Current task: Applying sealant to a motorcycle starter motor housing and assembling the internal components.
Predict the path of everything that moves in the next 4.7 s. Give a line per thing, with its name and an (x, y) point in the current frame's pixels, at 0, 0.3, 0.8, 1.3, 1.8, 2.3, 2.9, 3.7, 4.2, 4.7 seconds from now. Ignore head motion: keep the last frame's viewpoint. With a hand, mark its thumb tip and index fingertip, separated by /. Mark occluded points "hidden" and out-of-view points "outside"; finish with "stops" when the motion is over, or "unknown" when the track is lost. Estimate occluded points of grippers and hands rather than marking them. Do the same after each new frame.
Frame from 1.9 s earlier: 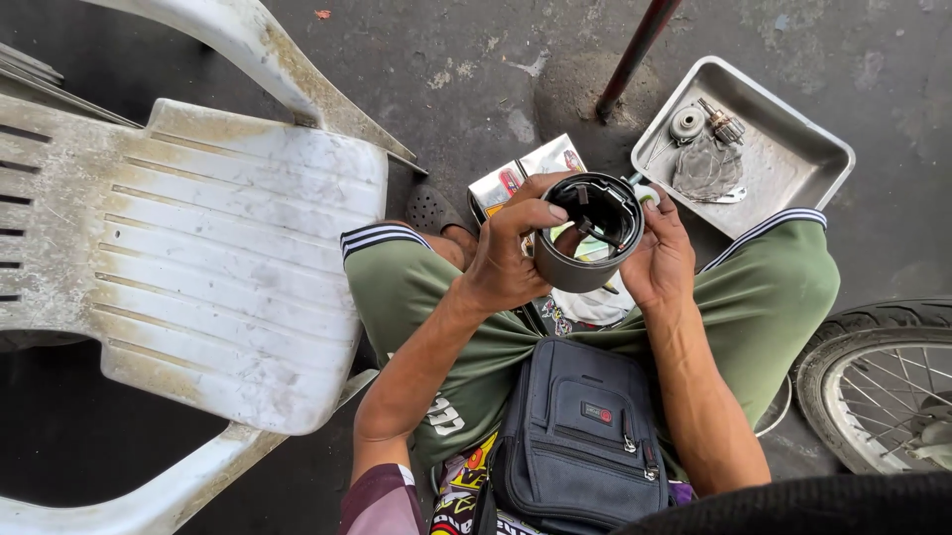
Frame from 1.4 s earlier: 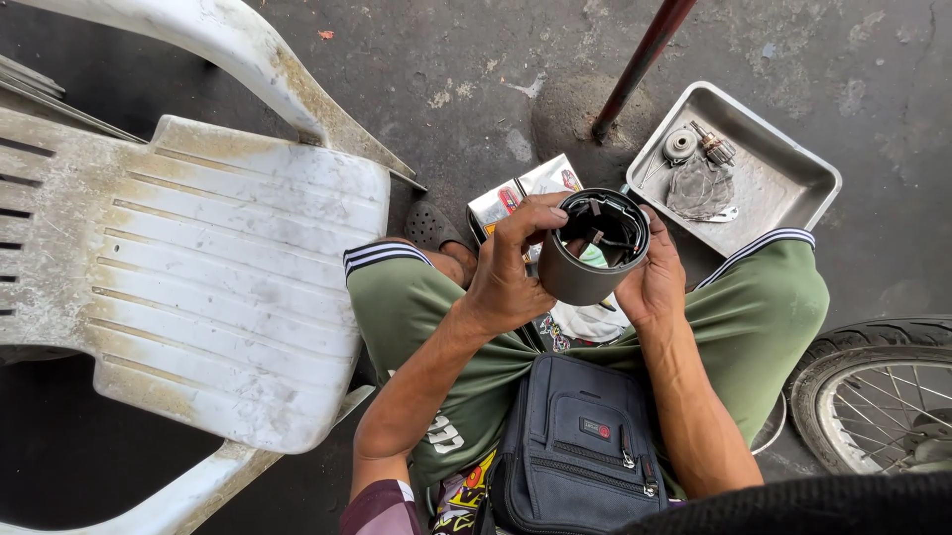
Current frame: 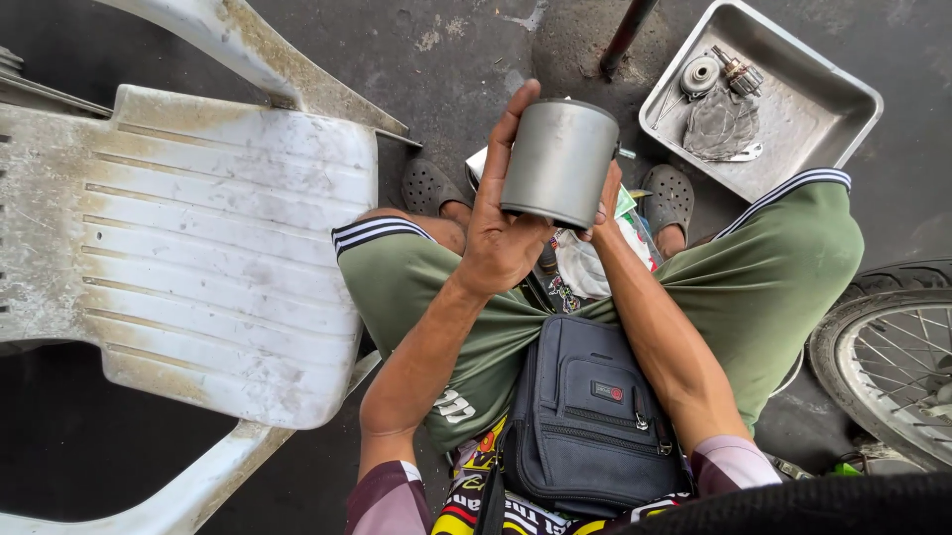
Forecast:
grey cylindrical motor housing: (559, 163) (551, 167) (557, 167) (558, 166) (562, 166) (551, 163) (553, 167) (555, 194) (561, 207) (563, 204)
left hand: (562, 208)/(529, 96) (489, 214)/(520, 99) (511, 185)/(521, 109) (522, 185)/(524, 112) (528, 178)/(522, 117) (505, 150)/(514, 121) (518, 155)/(516, 133) (581, 202)/(527, 99) (603, 234)/(529, 161) (602, 212)/(521, 153)
right hand: (594, 140)/(607, 113) (612, 159)/(623, 93) (563, 206)/(612, 102) (562, 265)/(607, 101) (573, 248)/(599, 114) (581, 229)/(578, 118) (588, 206)/(577, 125) (592, 224)/(590, 156) (621, 258)/(624, 205) (618, 234)/(613, 220)

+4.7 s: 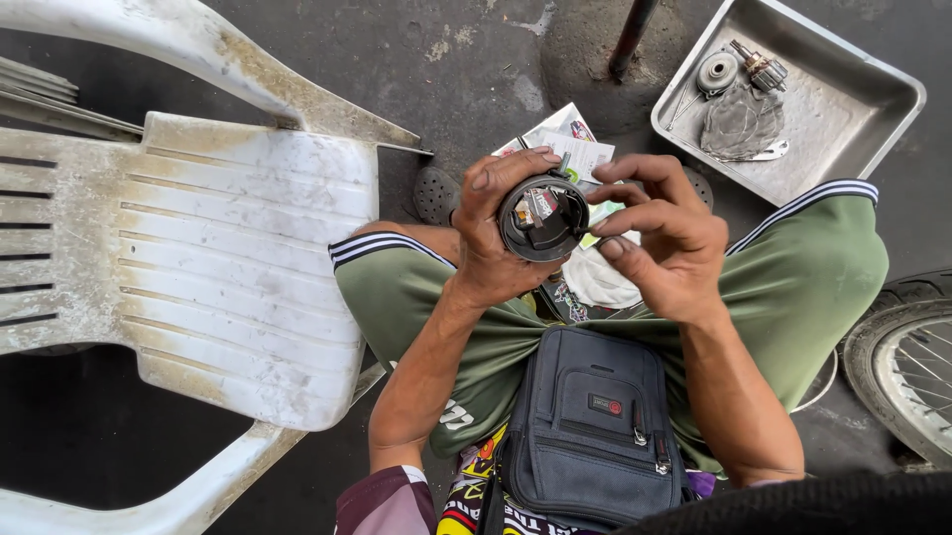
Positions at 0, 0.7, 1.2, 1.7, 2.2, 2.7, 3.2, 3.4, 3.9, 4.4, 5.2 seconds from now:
grey cylindrical motor housing: (541, 218) (572, 249) (559, 226) (563, 227) (559, 222) (499, 188) (531, 203) (537, 205) (550, 208) (551, 211) (540, 217)
left hand: (586, 224)/(491, 171) (581, 233)/(600, 198) (591, 232)/(545, 193) (597, 256)/(526, 224) (604, 271)/(523, 197) (452, 161)/(500, 145) (491, 161)/(538, 170) (504, 164)/(549, 179) (515, 172)/(544, 178) (521, 179)/(514, 159) (516, 180)/(515, 151)
right hand: (601, 247)/(597, 232) (581, 233)/(582, 229) (650, 212)/(655, 174) (558, 283)/(584, 152) (565, 281)/(581, 152) (541, 264)/(544, 177) (547, 221)/(563, 172) (551, 214)/(564, 170) (564, 217)/(561, 167) (549, 207)/(547, 154) (535, 211)/(556, 136)

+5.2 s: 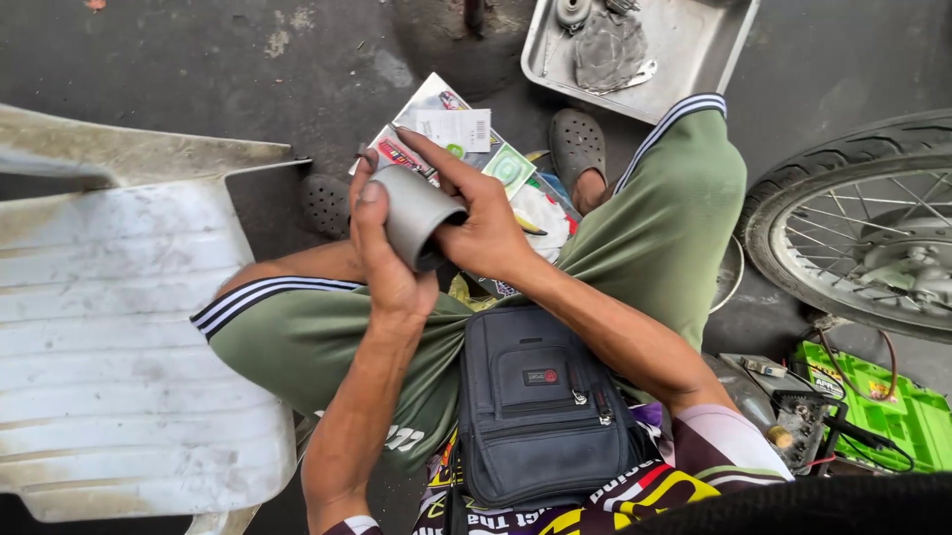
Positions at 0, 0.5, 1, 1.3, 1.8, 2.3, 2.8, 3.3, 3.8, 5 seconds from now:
grey cylindrical motor housing: (416, 217) (401, 196) (401, 201) (424, 207) (409, 224) (419, 240) (420, 236) (397, 213) (381, 197) (385, 198)
left hand: (373, 187)/(369, 152) (343, 177)/(352, 142) (348, 180)/(366, 142) (372, 183)/(389, 147) (364, 215)/(346, 163) (401, 237)/(338, 147) (391, 218)/(336, 142) (335, 182)/(385, 151) (310, 178)/(373, 141) (339, 172)/(377, 172)
right hand: (410, 211)/(401, 127) (439, 221)/(419, 164) (422, 226)/(399, 144) (441, 213)/(409, 146) (411, 235)/(399, 176) (422, 239)/(413, 170) (430, 225)/(422, 168) (424, 223)/(407, 157) (427, 235)/(397, 163) (647, 267)/(639, 236)

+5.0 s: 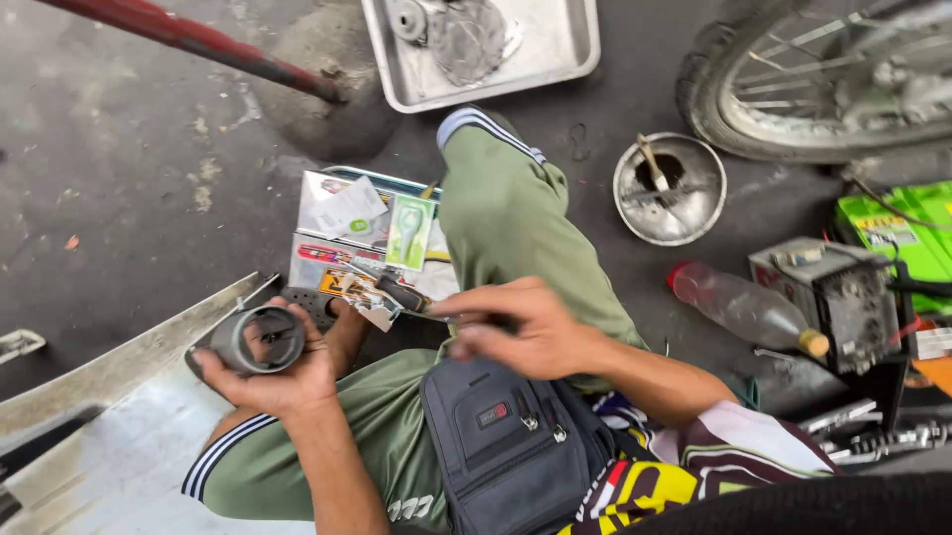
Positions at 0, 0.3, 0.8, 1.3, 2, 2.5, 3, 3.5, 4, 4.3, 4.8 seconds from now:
grey cylindrical motor housing: (260, 340) (290, 321) (285, 294) (285, 298) (282, 294) (281, 297) (265, 297) (246, 303) (215, 391) (210, 397) (207, 379)
small domed metal end cap: (408, 19) (408, 19) (408, 19) (478, 28) hidden hidden hidden (490, 40) stops
round ribbed metal motor cover: hidden hidden hidden hidden hidden (400, 22) (390, 9) (318, 174) (269, 375) (296, 345) (332, 258)
round brush holder plate: hidden hidden hidden (403, 21) (407, 26) (445, 41) (453, 39) stops
left hand: (197, 353)/(247, 320) (232, 324)/(265, 288) (231, 290)/(268, 263) (232, 291)/(269, 264) (230, 289)/(269, 263) (229, 293)/(270, 268) (209, 294)/(254, 262) (184, 320)/(204, 270) (158, 425)/(154, 373) (155, 426)/(146, 382) (155, 414)/(152, 369)
right hand: (463, 322)/(437, 301) (550, 88)/(543, 48) (407, 50)/outside (465, 49)/(459, 6) (415, 41)/outside (421, 50)/outside (387, 32)/outside (336, 228)/(283, 114) (295, 421)/(232, 349) (318, 390)/(257, 315) (326, 299)/(299, 240)

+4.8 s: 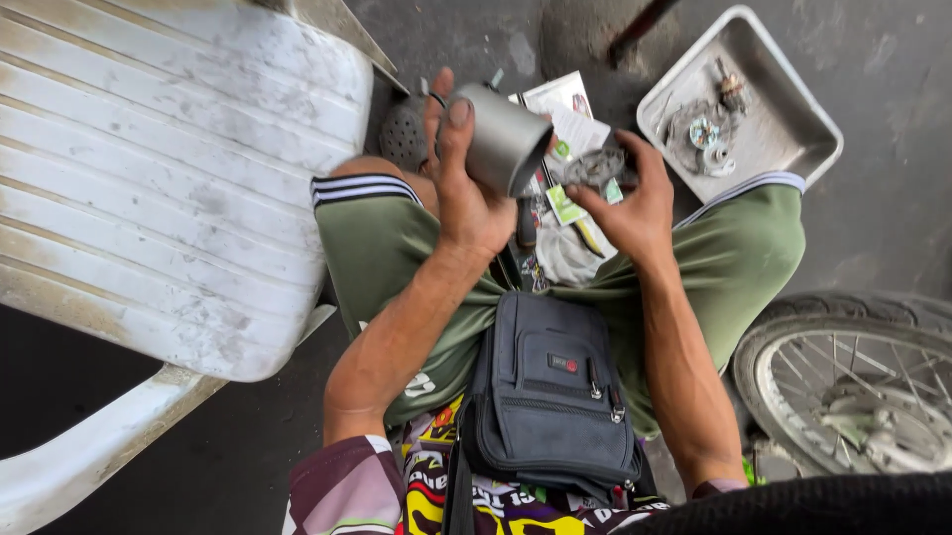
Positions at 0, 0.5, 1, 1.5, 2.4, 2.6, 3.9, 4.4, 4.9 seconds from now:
grey cylindrical motor housing: (498, 140) (487, 146) (495, 152) (494, 153) (495, 155) (496, 153) (514, 157) (535, 121) (519, 108)
motor armature with shaft: (729, 89) (729, 89) (729, 89) (729, 89) (729, 89) (729, 89) (731, 83) (784, 80) (721, 132)
round ribbed metal motor cover: (598, 168) (560, 154) (554, 157) (553, 158) (559, 152) stops
left hand: (459, 114)/(448, 72) (432, 102)/(475, 82) (443, 105)/(507, 91) (441, 107)/(508, 95) (443, 108)/(511, 101) (442, 107)/(507, 98) (487, 106)/(516, 125) (509, 71)/(540, 75) (470, 65)/(521, 52)
right hand: (572, 188)/(615, 132) (543, 159)/(574, 137) (539, 174)/(577, 134) (544, 166)/(580, 128) (565, 151)/(595, 120) (567, 153)/(596, 120) (726, 101)/(751, 74) (768, 95)/(795, 74) (721, 135)/(742, 117)

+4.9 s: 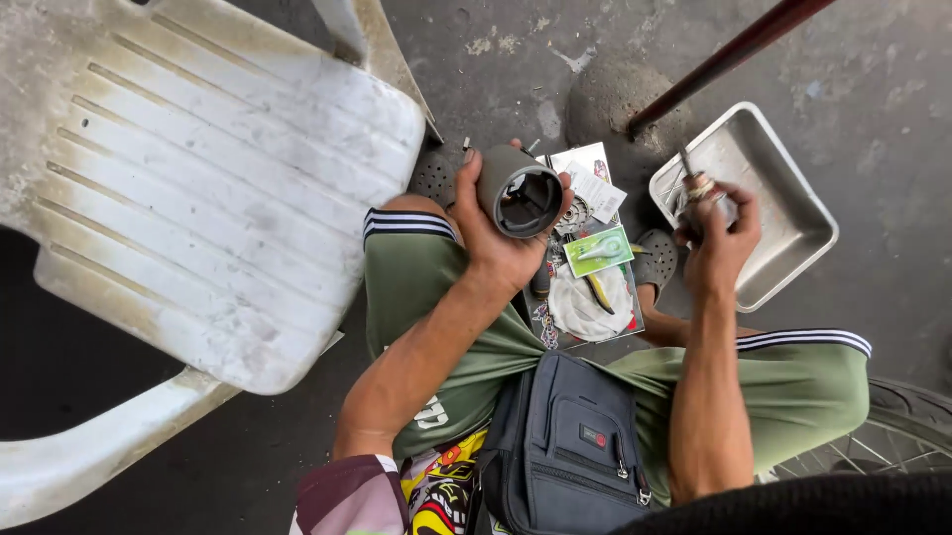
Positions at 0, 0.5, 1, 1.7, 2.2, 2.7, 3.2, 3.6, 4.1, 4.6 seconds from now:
grey cylindrical motor housing: (518, 192) (489, 230) (505, 241) (516, 246) (518, 250) (519, 250) (525, 256) (525, 258) (521, 259) (524, 247)
motor armature with shaft: (702, 201) (584, 330) (565, 342) (555, 333) (552, 336) (539, 352) (547, 350) (547, 339) (564, 324) (565, 310)
left hand: (473, 158)/(517, 145) (447, 201)/(476, 179) (471, 210)/(498, 187) (485, 210)/(516, 199) (489, 212)/(517, 200) (483, 213)/(519, 202) (495, 221)/(530, 207) (502, 221)/(535, 207) (502, 230)/(501, 200) (511, 227)/(506, 195)
right hand: (702, 204)/(719, 187) (578, 328)/(616, 298) (549, 318)/(584, 294) (538, 305)/(565, 288) (529, 306)/(557, 287) (513, 315)/(545, 294) (518, 311)/(547, 286) (519, 306)/(549, 271) (538, 318)/(584, 287) (527, 301)/(568, 280)

